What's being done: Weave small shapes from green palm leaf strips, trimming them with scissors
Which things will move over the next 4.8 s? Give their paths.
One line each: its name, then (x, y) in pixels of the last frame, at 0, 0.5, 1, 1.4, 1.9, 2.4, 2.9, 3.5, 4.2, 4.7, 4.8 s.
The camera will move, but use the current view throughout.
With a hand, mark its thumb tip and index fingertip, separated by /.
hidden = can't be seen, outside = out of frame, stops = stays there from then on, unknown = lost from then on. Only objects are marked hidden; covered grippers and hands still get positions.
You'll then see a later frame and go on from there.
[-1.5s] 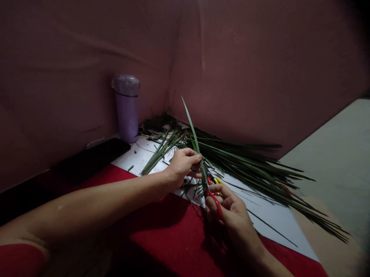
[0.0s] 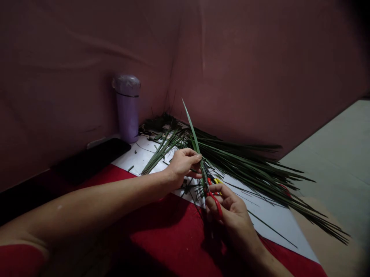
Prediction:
long green palm leaf strip: (201, 157) (201, 158) (201, 158) (200, 157) (201, 157) (202, 158) (199, 156) (201, 158) (202, 159) (203, 161) (205, 165)
left hand: (203, 157)/(200, 160) (203, 158)/(200, 160) (204, 158)/(201, 161) (202, 155)/(199, 157) (203, 157)/(200, 159) (205, 156)/(201, 159) (202, 155)/(199, 157) (204, 157)/(200, 161) (204, 160)/(201, 162) (206, 163)/(203, 164) (208, 166)/(205, 167)

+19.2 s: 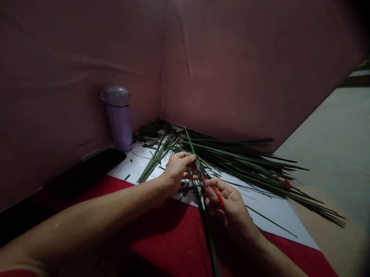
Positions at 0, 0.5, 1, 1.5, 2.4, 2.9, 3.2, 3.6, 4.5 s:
red-handled scissors: (212, 189) (211, 189) (212, 188) (211, 189) (211, 188) (211, 186) (210, 186) (211, 187) (219, 186)
right hand: (205, 187)/(204, 187) (204, 185)/(202, 188) (206, 185)/(204, 185) (205, 185)/(202, 187) (206, 184)/(203, 184) (206, 183)/(203, 184) (206, 184)/(204, 184) (206, 182)/(205, 184) (213, 185)/(211, 176)

